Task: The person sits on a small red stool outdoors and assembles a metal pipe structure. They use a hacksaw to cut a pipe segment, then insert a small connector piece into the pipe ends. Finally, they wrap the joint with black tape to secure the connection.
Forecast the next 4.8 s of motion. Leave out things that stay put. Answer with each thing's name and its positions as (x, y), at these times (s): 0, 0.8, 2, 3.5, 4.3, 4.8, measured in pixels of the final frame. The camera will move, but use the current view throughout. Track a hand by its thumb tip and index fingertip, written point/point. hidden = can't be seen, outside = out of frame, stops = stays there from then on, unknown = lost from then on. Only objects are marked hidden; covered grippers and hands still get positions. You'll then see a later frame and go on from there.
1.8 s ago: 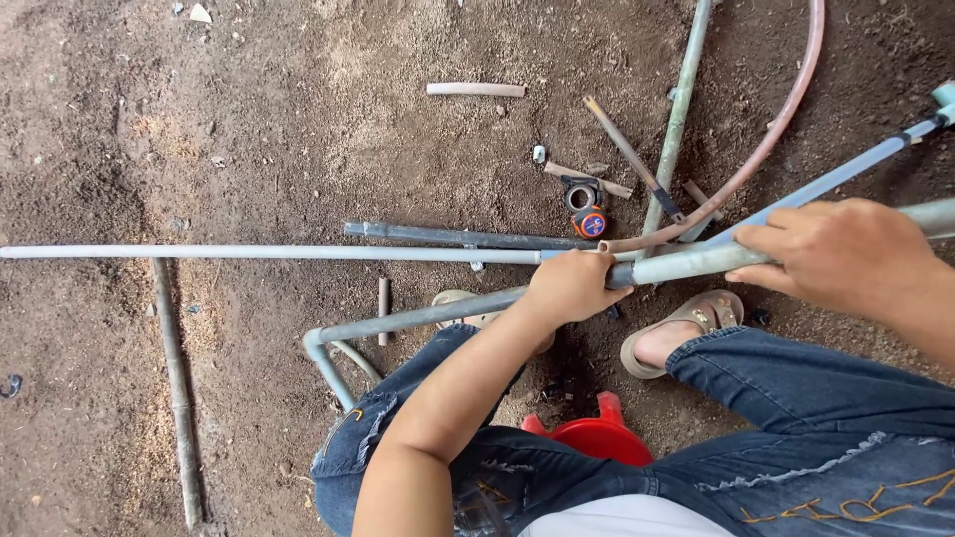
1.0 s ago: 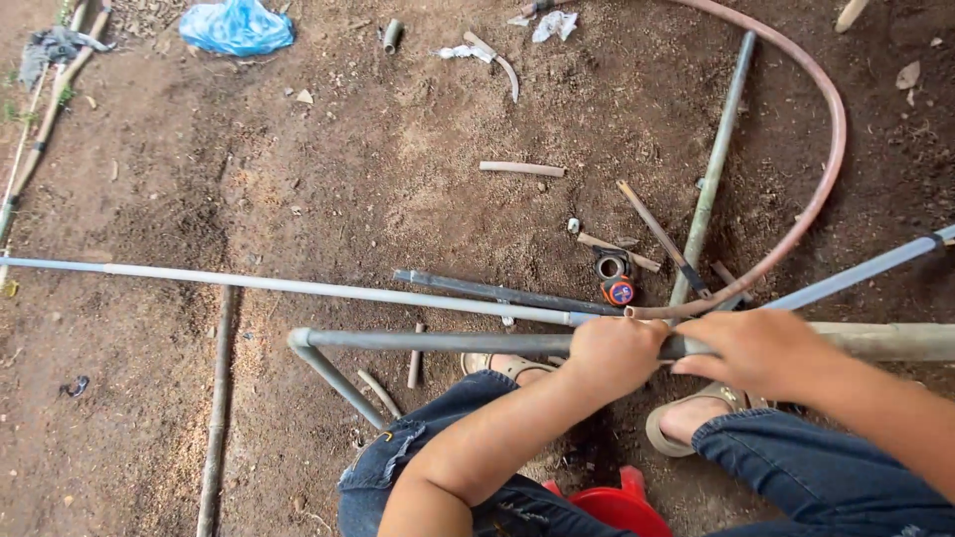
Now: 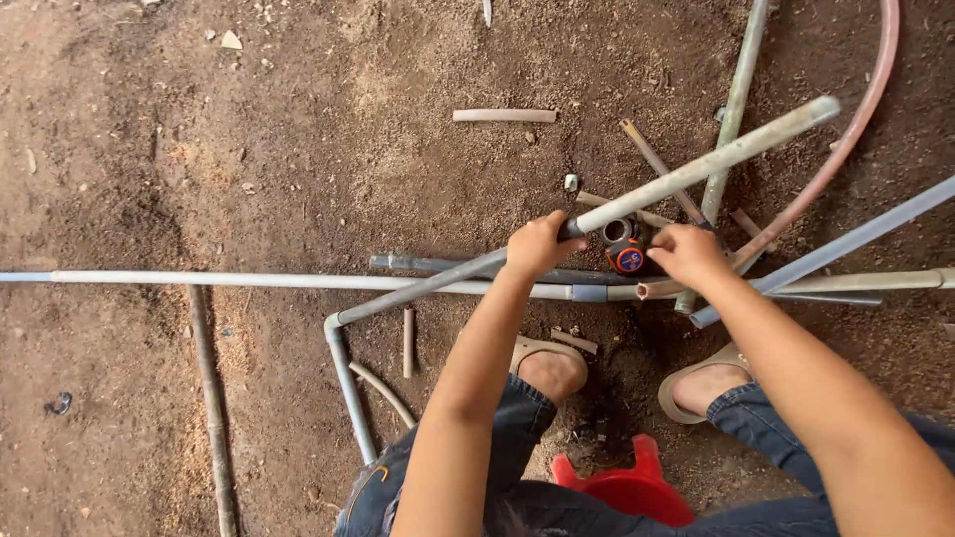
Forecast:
grey pipe assembly with elbow: (552, 236) (556, 238) (568, 270) (552, 261) (584, 275) (601, 293)
black tape roll: (616, 230) (621, 231) (670, 307) (583, 271) (601, 271) (625, 262)
left hand: (585, 247)/(565, 226) (570, 245)/(564, 219) (667, 283)/(662, 278) (570, 266)/(570, 245) (606, 280)/(611, 264) (625, 299)/(618, 266)
right hand: (650, 253)/(653, 243) (606, 246)/(619, 236) (647, 315)/(668, 312) (589, 273)/(583, 280) (601, 300)/(619, 290) (626, 255)/(627, 267)

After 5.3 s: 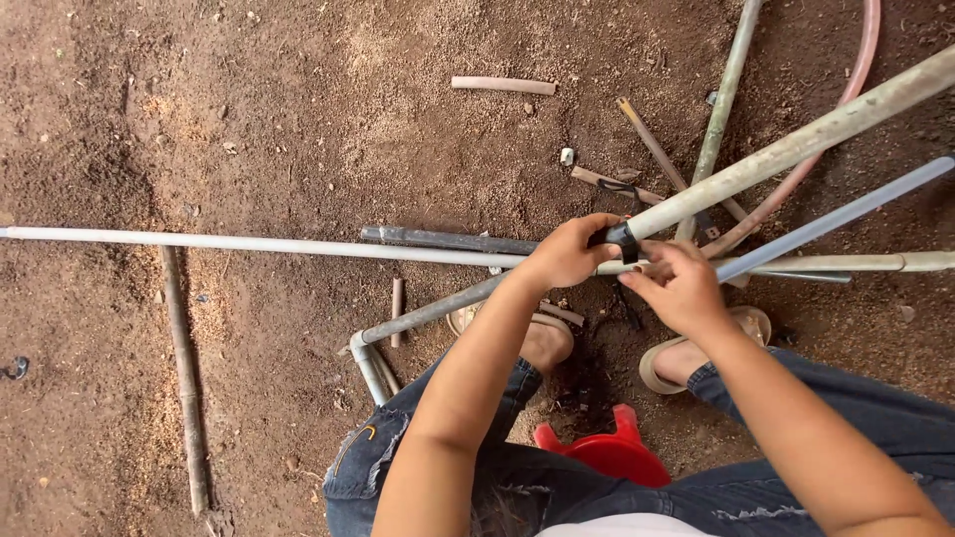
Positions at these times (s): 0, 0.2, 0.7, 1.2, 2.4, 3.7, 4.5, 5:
grey pipe assembly with elbow: (597, 243) (600, 244) (632, 264) (641, 262) (645, 263) (625, 256) (620, 230) (625, 243)
black tape roll: (645, 268) (644, 256) (657, 216) hidden (649, 212) (637, 207) (664, 236) (667, 267)
left hand: (619, 250)/(623, 225) (624, 253)/(631, 226) (645, 274)/(646, 245) (656, 271)/(670, 235) (660, 276)/(656, 244) (639, 270)/(628, 241) (622, 232)/(633, 213) (638, 259)/(640, 218)
right hand: (625, 277)/(645, 246) (623, 263)/(641, 263) (662, 236)/(654, 221) (663, 209)/(687, 208) (638, 212)/(656, 219) (625, 201)/(647, 203) (641, 229)/(645, 223) (654, 242)/(661, 249)

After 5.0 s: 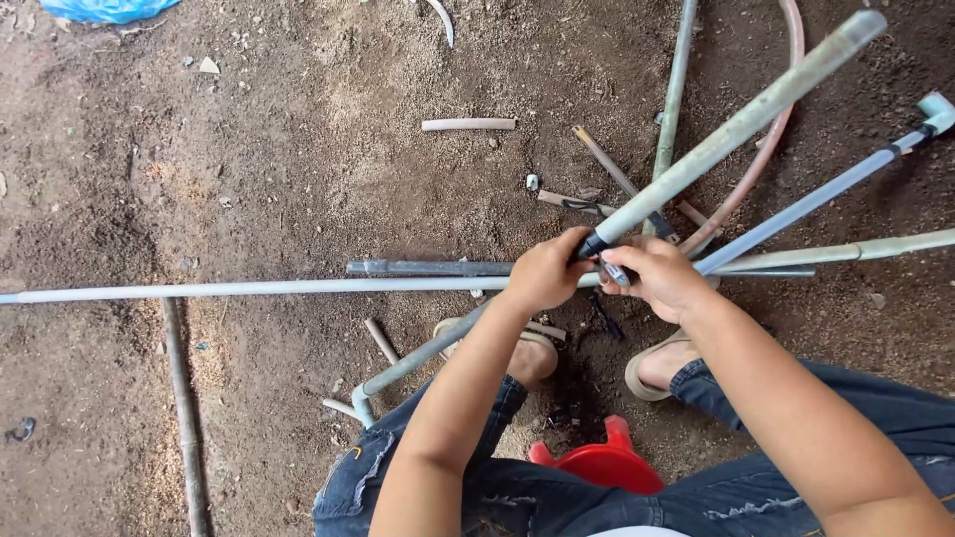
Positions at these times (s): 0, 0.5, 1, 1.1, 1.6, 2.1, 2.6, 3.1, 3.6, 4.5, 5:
grey pipe assembly with elbow: (576, 255) (594, 271) (562, 264) (557, 266) (496, 243) (526, 249) (543, 256) (525, 265) (490, 267) (423, 278) (445, 267)
black tape roll: (616, 273) (634, 303) (653, 337) (654, 341) (613, 321) (664, 221) (662, 262) (674, 270) (613, 271) (591, 345) (540, 268)
left hand: (592, 269)/(590, 232) (606, 280)/(593, 254) (594, 263)/(568, 257) (594, 255)/(562, 257) (503, 190)/(536, 231) (572, 239)/(559, 231) (586, 273)/(546, 252) (540, 274)/(526, 264) (499, 268)/(498, 266) (449, 284)/(432, 282) (466, 275)/(453, 265)
right hand: (601, 251)/(610, 257) (617, 271)/(622, 288) (646, 341)/(631, 331) (644, 345)/(634, 336) (597, 303)/(577, 283) (657, 168)/(649, 181) (669, 222)/(656, 225) (666, 227)/(656, 237) (584, 282)/(599, 223) (584, 334)/(596, 320) (539, 255)/(549, 249)

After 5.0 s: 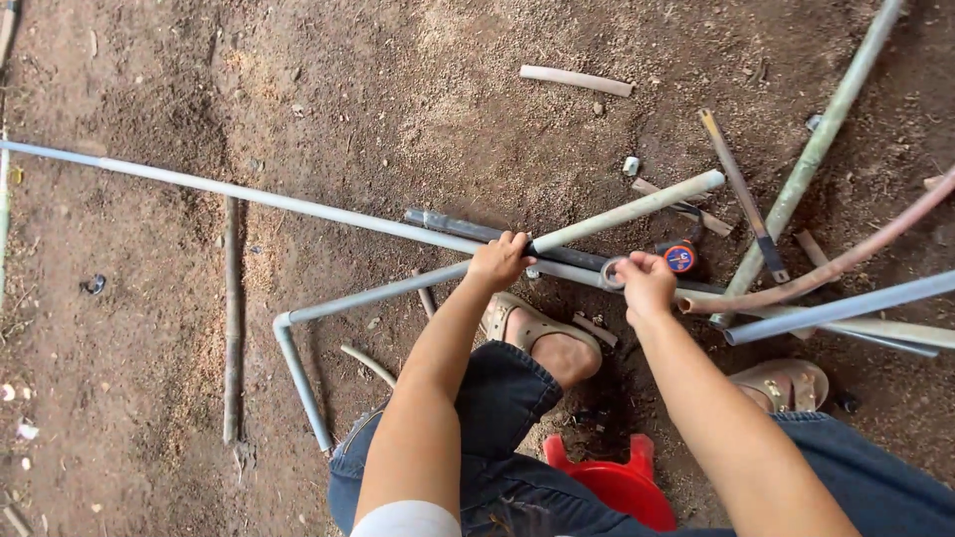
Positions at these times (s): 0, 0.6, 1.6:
grey pipe assembly with elbow: (515, 252) (496, 235) (503, 240)
black tape roll: (615, 273) (655, 238) (655, 238)
small hacksaw with black handle: (743, 195) (743, 195) (720, 191)
long curved pink hose: (880, 239) (880, 239) outside
left hand: (533, 261)/(521, 246) (513, 238)/(505, 226) (663, 320)/(668, 319)
right hand: (618, 259)/(632, 255) (736, 277)/(741, 269) (720, 248)/(741, 236)

